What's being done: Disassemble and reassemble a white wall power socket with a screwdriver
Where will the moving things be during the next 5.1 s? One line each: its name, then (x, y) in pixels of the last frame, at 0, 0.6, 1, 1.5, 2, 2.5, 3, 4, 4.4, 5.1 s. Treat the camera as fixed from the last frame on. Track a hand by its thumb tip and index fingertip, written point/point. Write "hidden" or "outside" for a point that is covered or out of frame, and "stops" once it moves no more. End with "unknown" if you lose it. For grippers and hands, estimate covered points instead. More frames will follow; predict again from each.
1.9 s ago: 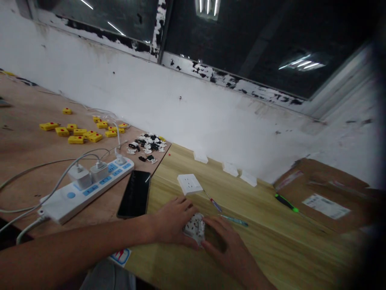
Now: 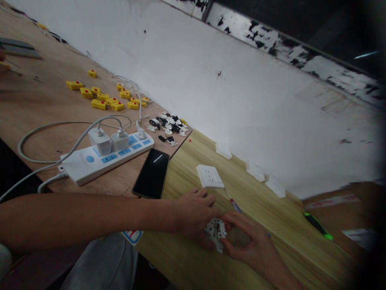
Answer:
white socket base: (215, 232) (215, 233) (218, 234) (219, 226) (219, 222) (219, 223) (220, 225) stops
teal screwdriver: (270, 235) (270, 235) (270, 235) (278, 248) (249, 248) (239, 244) (249, 248) (244, 246) (241, 247) (228, 242)
left hand: (217, 248)/(214, 215) (216, 253)/(215, 217) (212, 256)/(237, 229) (200, 233)/(231, 229) (210, 234)/(229, 226) (208, 232)/(231, 224) (209, 233)/(234, 226) (208, 233)/(232, 231) (210, 233)/(227, 234) (209, 235)/(223, 233)
right hand: (225, 235)/(219, 219) (223, 237)/(217, 220) (251, 241)/(249, 229) (267, 247)/(259, 239) (236, 242)/(231, 239) (232, 242)/(224, 238) (230, 238)/(227, 243) (236, 241)/(228, 246) (225, 241)/(226, 241) (226, 239)/(221, 242)

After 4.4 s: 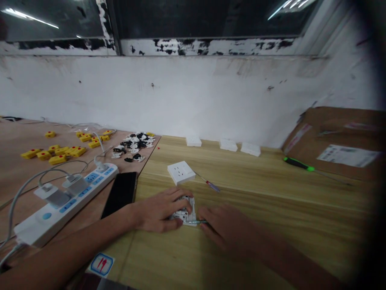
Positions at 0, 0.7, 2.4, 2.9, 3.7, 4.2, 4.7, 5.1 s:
white socket base: (185, 213) (185, 214) (191, 227) (192, 228) (193, 205) (193, 203) (192, 203) (188, 204)
teal screwdriver: (202, 222) (196, 224) (252, 200) (238, 206) (207, 216) (203, 215) (216, 226) (209, 229)
left hand: (179, 224)/(193, 216) (180, 226)/(191, 217) (231, 232)/(237, 204) (193, 239)/(196, 200) (191, 224)/(195, 193) (191, 221)/(192, 191) (194, 223)/(195, 192) (182, 212)/(192, 193)
right hand: (202, 223)/(204, 223) (207, 221)/(204, 226) (242, 192)/(239, 200) (232, 202)/(227, 205) (217, 224)/(208, 217) (220, 225)/(205, 215) (215, 223)/(209, 220) (202, 224)/(202, 231)

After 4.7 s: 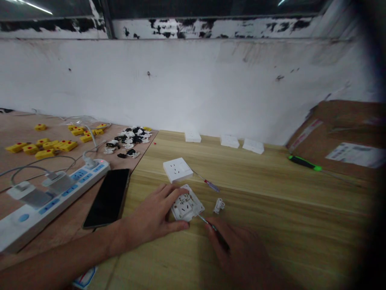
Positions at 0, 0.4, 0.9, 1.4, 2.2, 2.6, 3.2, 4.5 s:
teal screwdriver: (213, 230) (207, 232) (204, 233) (192, 224) (203, 211) (203, 211) (203, 211) (233, 182)
left hand: (188, 227)/(190, 193) (176, 215)/(187, 194) (176, 215)/(189, 195) (172, 215)/(189, 194) (182, 215)/(189, 195) (183, 218)/(187, 196) (181, 217)/(185, 191) (177, 217)/(181, 197)
right hand: (211, 228)/(206, 224) (197, 229)/(197, 236) (198, 231)/(196, 233) (208, 239)/(192, 231) (199, 226)/(191, 197) (195, 224)/(187, 200) (193, 221)/(188, 201) (229, 181)/(224, 177)

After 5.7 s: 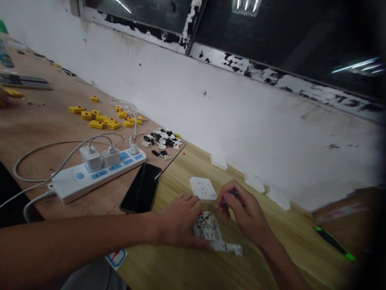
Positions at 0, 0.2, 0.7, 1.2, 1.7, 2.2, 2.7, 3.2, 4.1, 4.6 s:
white socket base: (209, 230) (210, 230) (210, 231) (210, 233) (209, 232) (209, 231) (212, 231) (215, 240) (206, 242) (207, 246)
teal screwdriver: (262, 236) (262, 236) (262, 236) (262, 236) (262, 236) (262, 236) (262, 236) (262, 236) outside outside
small red and blue screwdriver: (226, 200) (226, 202) (222, 203) (219, 203) (221, 199) (220, 203) (259, 197) (261, 210) (263, 225) (263, 225)
left hand: (212, 253)/(202, 218) (212, 252)/(203, 219) (210, 252)/(208, 217) (210, 251)/(210, 215) (209, 250)/(208, 215) (210, 251)/(214, 209) (213, 255)/(204, 219) (198, 249)/(224, 223) (199, 266)/(226, 228) (203, 267)/(229, 243)
right hand: (224, 191)/(223, 199) (223, 194)/(222, 202) (219, 201)/(218, 207) (213, 200)/(213, 206) (219, 199)/(215, 202) (218, 204)/(214, 197) (255, 194)/(250, 191) (265, 225)/(256, 218) (273, 282)/(269, 276) outside/(212, 289)

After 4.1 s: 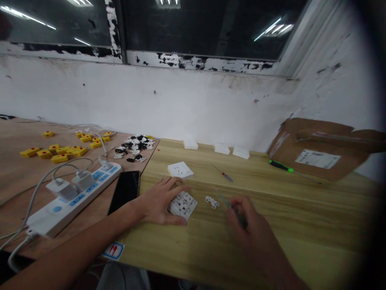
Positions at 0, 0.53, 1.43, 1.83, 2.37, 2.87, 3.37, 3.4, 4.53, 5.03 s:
white socket base: (183, 206) (184, 209) (184, 207) (184, 207) (185, 207) (185, 207) (184, 207) (184, 207) (186, 214) (190, 212)
teal screwdriver: (236, 213) (202, 242) (195, 232) (178, 223) (197, 239) (200, 236) (199, 235) (199, 234) hidden hidden
left hand: (182, 225)/(194, 189) (186, 224)/(199, 199) (189, 221)/(193, 197) (183, 218)/(193, 199) (190, 221)/(192, 196) (190, 221)/(192, 197) (190, 219)/(193, 197) (190, 219)/(193, 197) (193, 223)/(192, 195) (175, 224)/(198, 189)
right hand: (228, 206)/(227, 205) (201, 240)/(196, 235) (195, 230)/(192, 230) (183, 226)/(181, 228) (197, 235)/(194, 233) (200, 233)/(196, 232) (198, 231)/(194, 230) (198, 230)/(194, 230) unknown

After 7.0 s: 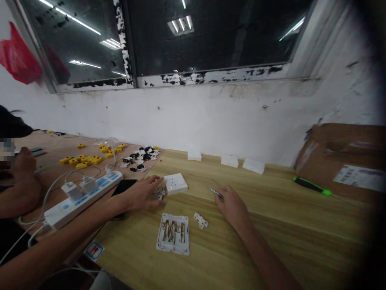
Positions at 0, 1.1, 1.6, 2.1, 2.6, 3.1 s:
white socket base: (173, 234) (173, 233) (179, 229) stops
narrow white socket insert: (201, 220) (190, 197) stops
square white socket insert: (160, 193) (166, 184) stops
left hand: (162, 203)/(167, 181) (161, 251)/(171, 209) (164, 219)/(172, 208) (166, 217)/(171, 217) (166, 212)/(168, 213) (163, 202)/(165, 202)
right hand: (217, 194)/(213, 194) (193, 198)/(194, 191) (185, 212)/(184, 215) (186, 213)/(184, 215) (187, 210)/(185, 213) (166, 203)/(164, 204)

